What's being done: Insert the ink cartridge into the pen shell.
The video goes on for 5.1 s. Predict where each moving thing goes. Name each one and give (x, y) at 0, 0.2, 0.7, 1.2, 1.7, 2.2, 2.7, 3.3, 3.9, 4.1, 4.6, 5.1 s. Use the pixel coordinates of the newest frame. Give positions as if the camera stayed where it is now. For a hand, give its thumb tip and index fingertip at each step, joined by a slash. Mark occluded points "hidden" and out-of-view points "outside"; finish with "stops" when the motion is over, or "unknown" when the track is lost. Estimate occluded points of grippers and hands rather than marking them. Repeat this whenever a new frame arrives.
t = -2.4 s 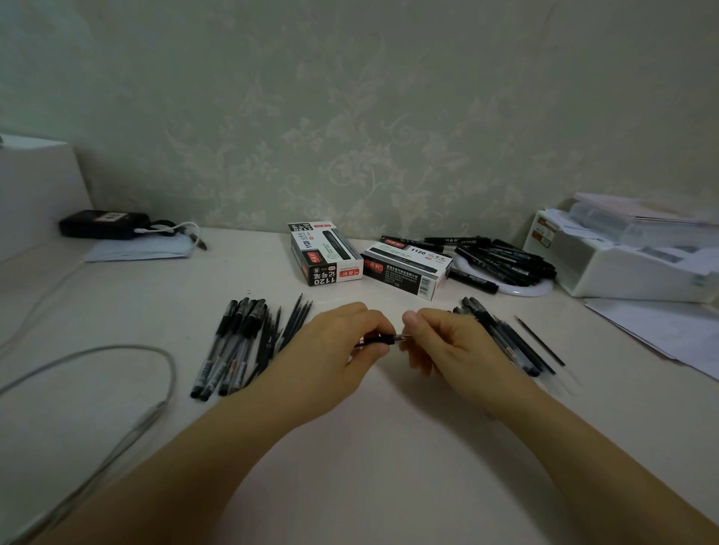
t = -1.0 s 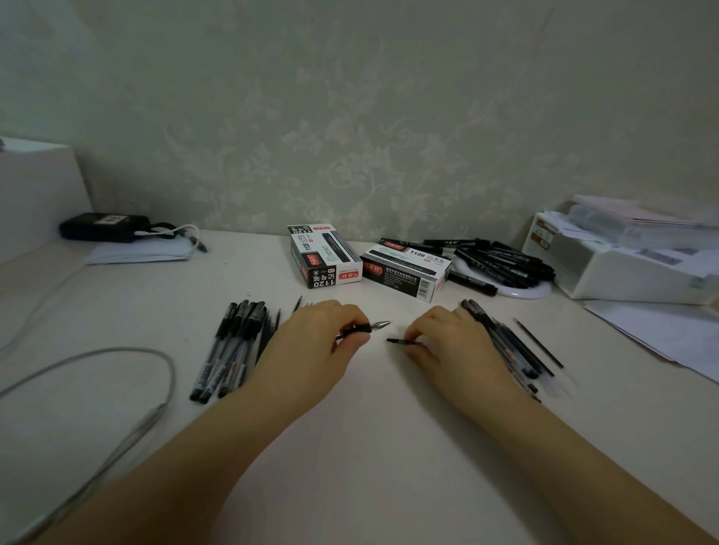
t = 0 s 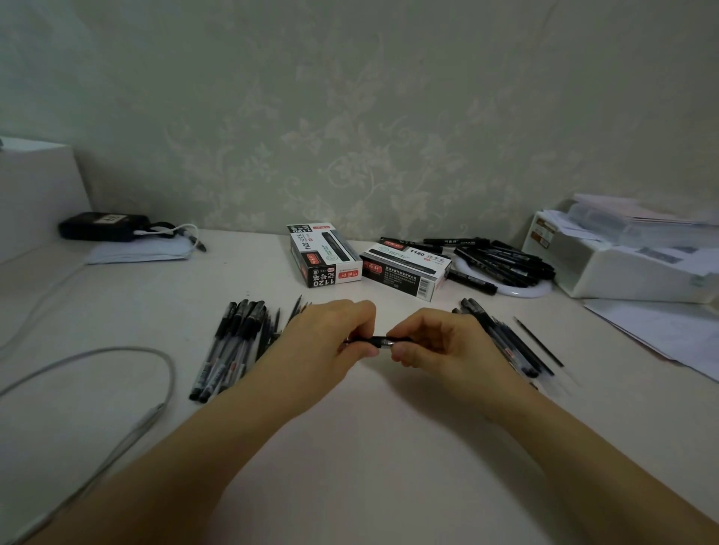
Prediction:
clear gel pen with black grip: (362, 339) (360, 337) (261, 289) (225, 350) (195, 355) stops
black pen cap: (392, 342) (390, 340) (269, 275) (249, 299) (212, 312) stops
clear gel pen with black grip: hidden hidden hidden hidden (439, 343) (377, 372) (362, 348) (364, 342) (359, 336) (365, 336) (380, 340) (379, 339)
black pen cap: hidden hidden hidden hidden (427, 330) (399, 308) (405, 330) (405, 325) (401, 348) stops
silver cone pen tip: hidden hidden hidden hidden hidden hidden hidden hidden (380, 326) (385, 328) (398, 337) (398, 337)
left hand: (379, 343)/(362, 343) (379, 342)/(360, 343) (260, 282)/(247, 295) (243, 301)/(229, 312) (348, 322)/(337, 325) (397, 332)/(395, 331) (389, 339)/(392, 357) (396, 334)/(390, 347) (365, 338)/(357, 333) (371, 338)/(363, 333) (383, 334)/(384, 346) (384, 336)/(384, 343)
right hand: (392, 351)/(389, 340) (391, 348)/(388, 337) (403, 325)/(401, 302) (419, 324)/(416, 311) (437, 340)/(453, 349) (391, 329)/(385, 348) (388, 331)/(386, 341) (397, 328)/(391, 333) (397, 354)/(401, 351) (393, 351)/(396, 343) (397, 332)/(394, 342) (400, 330)/(397, 334)

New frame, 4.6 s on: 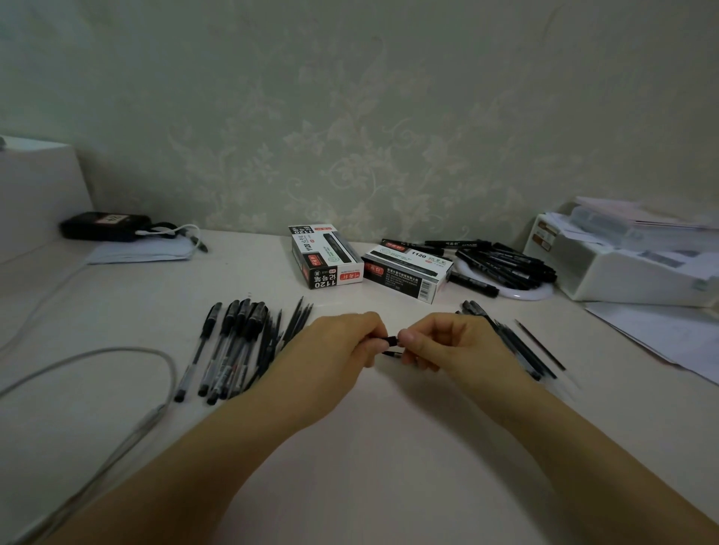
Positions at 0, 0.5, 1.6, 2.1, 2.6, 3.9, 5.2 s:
clear gel pen with black grip: (382, 342) (381, 341) (378, 330) (373, 331) (382, 330) (368, 328) (366, 328)
silver cone pen tip: (400, 339) (401, 339) (416, 327) (388, 369) (398, 373) stops
thin ink cartridge: hidden hidden (397, 324) (393, 321) (405, 317) (510, 328) hidden
left hand: (385, 336)/(385, 348) (386, 337)/(386, 345) (380, 329)/(397, 320) (377, 331)/(400, 315) (389, 329)/(415, 307) (373, 326)/(390, 307) (398, 338)/(389, 338)
right hand: (399, 334)/(395, 344) (402, 331)/(399, 336) (412, 327)/(417, 328) (382, 362)/(390, 352) (414, 310)/(396, 313) (520, 332)/(519, 337) (409, 313)/(395, 328)

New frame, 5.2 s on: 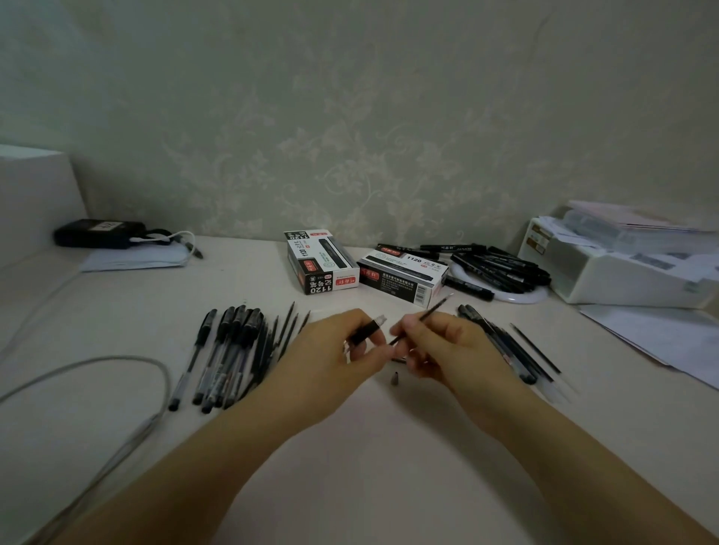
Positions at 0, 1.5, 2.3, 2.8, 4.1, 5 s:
clear gel pen with black grip: (362, 334) (367, 343) (371, 341) (367, 334) (364, 351) (366, 352)
silver cone pen tip: (394, 379) (394, 379) (394, 379) (394, 379) (394, 340) (393, 346)
thin black ink cartridge: (419, 320) (437, 304) (431, 310) (392, 318) hidden hidden
left hand: (393, 344)/(385, 344) (384, 334)/(397, 337) (391, 336)/(405, 336) (382, 327)/(394, 325) (388, 345)/(398, 345) (383, 343)/(394, 351)
right hand: (404, 318)/(391, 333) (435, 291)/(415, 306) (418, 303)/(400, 317) (387, 350)/(387, 343) (396, 341)/(393, 335) (393, 343)/(396, 344)

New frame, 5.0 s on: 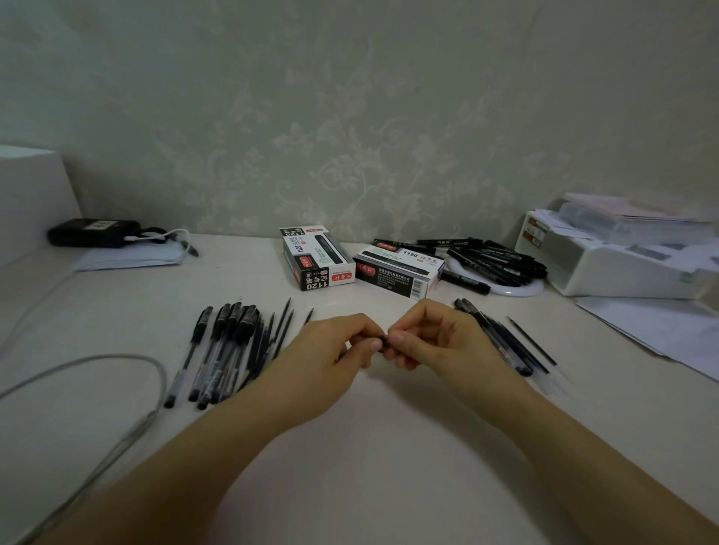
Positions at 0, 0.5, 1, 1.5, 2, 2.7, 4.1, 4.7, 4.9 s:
black pen cap: (391, 354) (391, 354) (391, 354) (391, 354) (391, 354) (391, 354) (394, 337) (400, 329) (399, 329)
left hand: (378, 337)/(390, 345) (373, 348)/(375, 346) (367, 340)/(375, 363) (384, 350)/(385, 347) (383, 348)/(387, 345) (384, 345)/(386, 343) (369, 345)/(377, 336) (377, 338)/(372, 337) (374, 337)/(369, 338)
right hand: (389, 337)/(392, 338) (382, 345)/(381, 344) (381, 342)/(382, 343) (389, 326)/(396, 354) (390, 328)/(390, 351) (390, 328)/(393, 353) (386, 341)/(382, 333) stops

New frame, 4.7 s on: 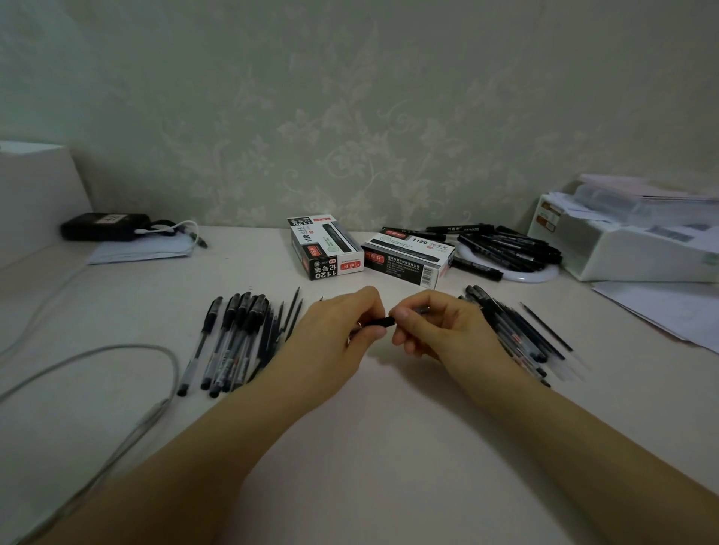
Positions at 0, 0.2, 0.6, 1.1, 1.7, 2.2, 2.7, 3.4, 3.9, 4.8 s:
clear gel pen with black grip: (375, 323) (374, 322) (375, 320) (301, 278) (274, 314) (249, 346) stops
black pen cap: (410, 315) (410, 314) (411, 312) (317, 263) (291, 287) (269, 307) stops
clear gel pen with black grip: hidden hidden hidden hidden hidden (447, 327) (388, 327) (373, 330) (378, 337) (363, 325)
black pen cap: hidden hidden hidden hidden hidden (433, 314) (420, 304) (422, 304) (405, 322) (397, 327)
left hand: (387, 325)/(381, 325) (384, 324)/(378, 325) (384, 320)/(381, 324) (302, 274)/(297, 275) (264, 305)/(249, 299) (380, 333)/(374, 330) (398, 329)/(395, 327) (386, 332)/(364, 329) (398, 333)/(390, 343) (374, 322)/(368, 321)
right hand: (396, 313)/(391, 317) (391, 312)/(388, 317) (393, 310)/(389, 314) (418, 300)/(419, 299) (448, 321)/(466, 318) (443, 320)/(457, 329) (394, 319)/(392, 338) (395, 318)/(394, 321) (394, 318)/(391, 327) (405, 333)/(402, 334)

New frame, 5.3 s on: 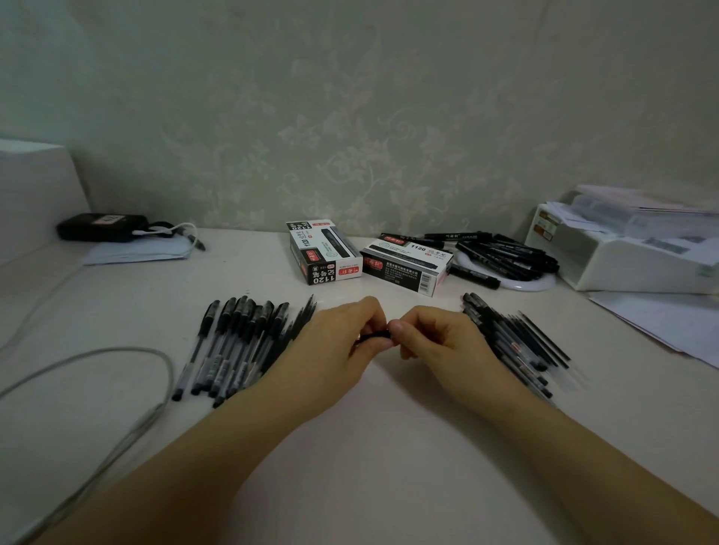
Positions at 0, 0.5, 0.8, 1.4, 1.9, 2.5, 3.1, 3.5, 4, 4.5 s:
clear gel pen with black grip: (374, 335) (382, 330) (376, 334) (379, 336) (373, 336) (378, 331) (376, 322) (386, 322) (372, 319) (343, 321)
silver cone pen tip: (392, 333) (394, 333) (395, 333) (397, 335) (393, 331) (419, 325) (413, 350) stops
thin ink cartridge: hidden hidden hidden hidden hidden (396, 324) (397, 310) (409, 310) (471, 281) hidden
left hand: (392, 335)/(382, 334) (388, 332)/(391, 347) (389, 336)/(379, 339) (390, 335)/(386, 341) (388, 333)/(386, 336) (379, 327)/(400, 319) (376, 318)/(408, 299) (382, 321)/(415, 298) (372, 316)/(390, 298) (358, 315)/(362, 299)
right hand: (392, 321)/(388, 341) (392, 323)/(387, 340) (396, 322)/(391, 336) (396, 323)/(394, 336) (397, 333)/(391, 329) (416, 314)/(416, 314) (403, 316)/(397, 318) (403, 320)/(389, 317) (483, 282)/(476, 290) (500, 313)/(496, 313)

